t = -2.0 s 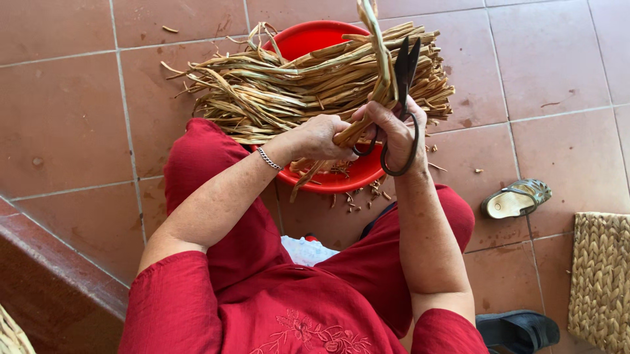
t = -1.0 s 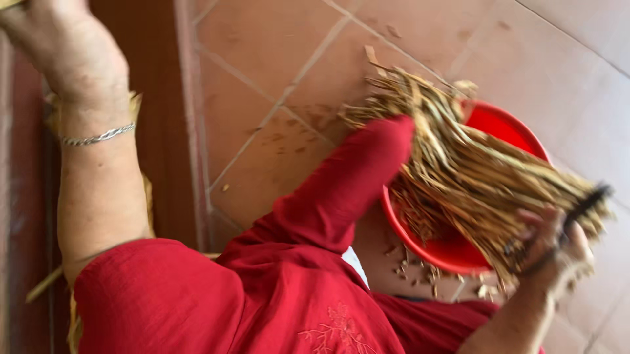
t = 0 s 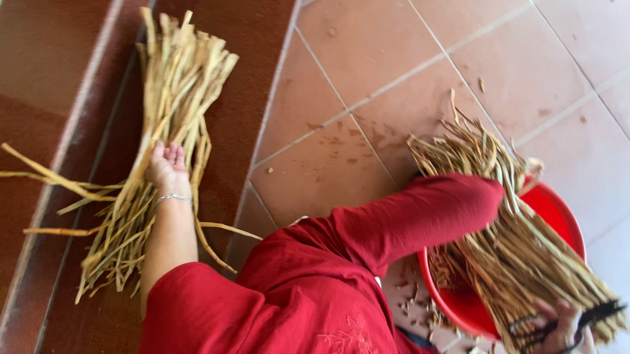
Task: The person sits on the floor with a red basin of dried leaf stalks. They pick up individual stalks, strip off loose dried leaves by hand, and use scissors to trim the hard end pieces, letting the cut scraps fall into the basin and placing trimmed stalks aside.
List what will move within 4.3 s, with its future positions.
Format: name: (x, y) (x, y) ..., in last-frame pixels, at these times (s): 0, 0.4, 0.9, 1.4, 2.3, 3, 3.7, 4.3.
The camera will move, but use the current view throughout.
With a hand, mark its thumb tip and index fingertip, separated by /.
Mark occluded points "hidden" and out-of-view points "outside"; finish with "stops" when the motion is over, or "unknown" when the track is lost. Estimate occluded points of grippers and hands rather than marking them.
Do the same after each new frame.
black metal scissors: (579, 323) outside outside outside outside (517, 335) (490, 314) outside
small bunch of dried stalks: hidden hidden hidden hidden (554, 321) (550, 314) (535, 290) (520, 330)
left hand: (146, 131)/(156, 135) (167, 90)/(189, 93) (532, 260)/(533, 258) (498, 254)/(550, 248) (532, 316)/(534, 317) (582, 318)/(580, 319) (593, 300)/(594, 306) (541, 346)/(547, 347)
right hand: (576, 301)/(560, 301) outside/(564, 350) outside outside (549, 348)/(538, 335) (511, 310)/(521, 310) (491, 298)/(495, 295) outside

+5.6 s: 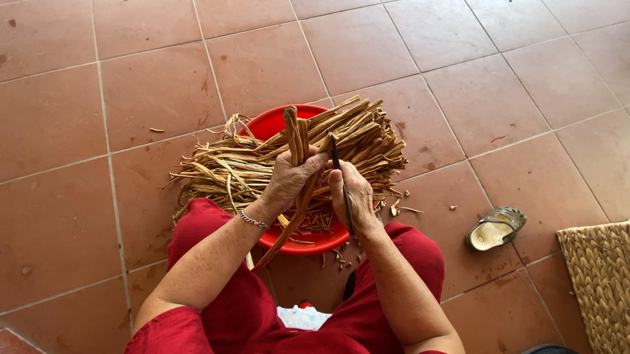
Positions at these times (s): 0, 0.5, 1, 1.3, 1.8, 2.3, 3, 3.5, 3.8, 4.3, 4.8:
black metal scissors: (341, 179) (339, 181) (356, 171) (360, 175) (375, 167) (354, 170) (340, 182) (334, 180) (333, 179) (334, 183) (345, 177)
left hand: (321, 156)/(325, 157) (318, 155)/(324, 159) (324, 160)/(331, 159) (329, 166)/(335, 162) (333, 170)/(328, 149) (329, 168)/(330, 161) (314, 147)/(318, 143) (315, 149)/(319, 150) (313, 146)/(315, 149) (313, 150)/(315, 153) (323, 162)/(325, 167)
right hand: (335, 169)/(332, 161) (334, 173)/(329, 176) (342, 164)/(343, 167) (335, 173)/(342, 166) (355, 164)/(354, 166) (333, 171)/(337, 170) (326, 173)/(327, 164) (329, 175)/(326, 177) (329, 176)/(322, 172) (327, 177)/(330, 183) (343, 171)/(333, 179)

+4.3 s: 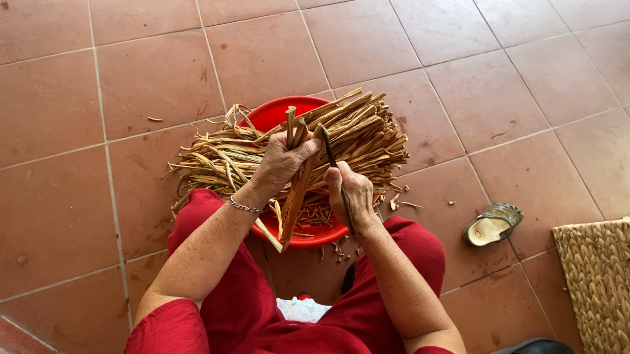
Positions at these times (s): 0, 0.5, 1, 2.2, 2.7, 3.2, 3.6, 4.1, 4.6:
black metal scissors: (337, 175) (348, 169) (358, 165) (355, 167) (360, 164) (347, 167) (341, 173) (340, 173) (353, 165)
small bunch of dried stalks: (303, 172) (308, 179) (325, 181) (328, 166) (328, 169) (310, 162) (311, 164) (312, 164) (319, 164)
left hand: (317, 141)/(319, 144) (326, 153)/(328, 159) (334, 169)/(345, 160) (329, 166)/(331, 148) (333, 156)/(341, 153) (321, 141)/(327, 132) (327, 146)/(327, 142) (329, 150)/(334, 145) (331, 153)/(334, 146)
right hand: (331, 169)/(333, 175) (346, 163)/(336, 171) (341, 161)/(340, 161) (336, 163)/(340, 158) (340, 162)/(343, 163) (338, 159)/(333, 154) (337, 164)/(330, 165) (337, 167)/(331, 168) (334, 160)/(336, 158)

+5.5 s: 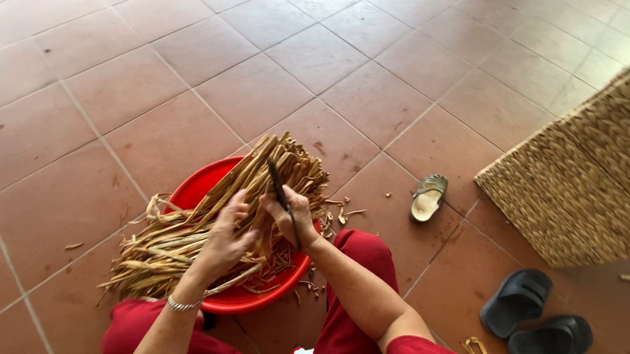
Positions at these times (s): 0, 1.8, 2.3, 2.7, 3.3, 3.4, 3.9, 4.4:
black metal scissors: (283, 199) (328, 218) (298, 205) (283, 195) (300, 188) (303, 186) (315, 181) (304, 185)
small bunch of dried stalks: (262, 218) (203, 249) (201, 194) (219, 198) (232, 207) (239, 208) (240, 208) (200, 208)
left hand: (253, 233)/(239, 192) (77, 168)/(88, 195) (219, 179)/(225, 175) (242, 195)/(246, 193) (253, 201)/(255, 199) (254, 204)/(255, 204) (249, 205)/(252, 202) (215, 202)/(225, 194)
right hand: (265, 197)/(266, 198) (313, 215)/(326, 204) (289, 203)/(283, 200) (274, 190)/(269, 188) (288, 183)/(289, 176) (290, 180)/(292, 171) (310, 172)/(303, 185) (312, 168)/(290, 184)

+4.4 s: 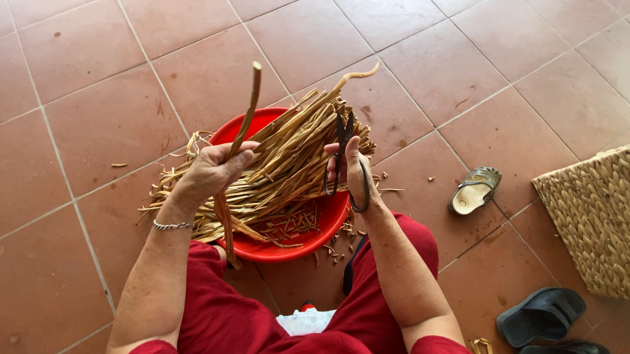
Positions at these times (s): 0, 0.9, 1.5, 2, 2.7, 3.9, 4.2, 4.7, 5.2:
black metal scissors: (344, 155) (359, 148) (336, 141) (317, 117) (297, 129) (367, 152) (383, 161) (375, 174) (365, 159)
small bunch of dried stalks: (231, 159) (225, 160) (170, 146) outside outside hidden hidden hidden hidden
left hand: (248, 156)/(259, 149) (246, 161)/(246, 133) (169, 123)/(174, 136) unknown
right hand: (357, 140)/(328, 150) (354, 135)/(338, 145) (318, 137)/(320, 141) (301, 117)/(304, 118) (271, 110)/(269, 109) (347, 147)/(352, 149) (363, 157)/(365, 158) (355, 169)/(358, 167) (348, 154)/(347, 158)

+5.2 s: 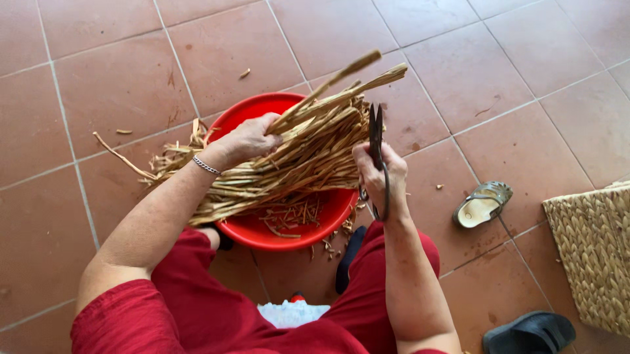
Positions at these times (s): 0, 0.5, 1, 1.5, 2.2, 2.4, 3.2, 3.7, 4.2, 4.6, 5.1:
black metal scissors: (377, 157) (388, 147) (350, 145) (324, 150) (320, 168) (320, 167) (321, 170) (337, 159) (422, 152) (435, 158) (400, 155)
long dried stalk: (281, 123) (296, 140) (316, 157) (294, 142) (290, 163) (291, 167) (292, 172) (301, 179) (310, 184) (324, 193) (321, 171)
long dried stalk: hidden hidden hidden hidden hidden hidden hidden hidden (297, 188) (296, 194) (327, 184)
left hand: (280, 137)/(280, 129) (297, 152)/(293, 149) (312, 153)/(313, 137) (300, 129)/(302, 127) (300, 134)/(301, 129) (300, 135)/(304, 133) (303, 140)/(308, 144) (312, 155)/(314, 159) (336, 177)/(326, 167) (347, 193)/(349, 183) (342, 160)/(342, 156)
right hand: (358, 149)/(357, 153) (376, 130)/(369, 134) (329, 149)/(329, 136) (307, 149)/(312, 139) (307, 155)/(309, 143) (311, 155)/(310, 147) (317, 159)/(312, 163) (344, 153)/(326, 164) (447, 144)/(409, 137) (460, 149)/(422, 142) (375, 149)/(381, 144)

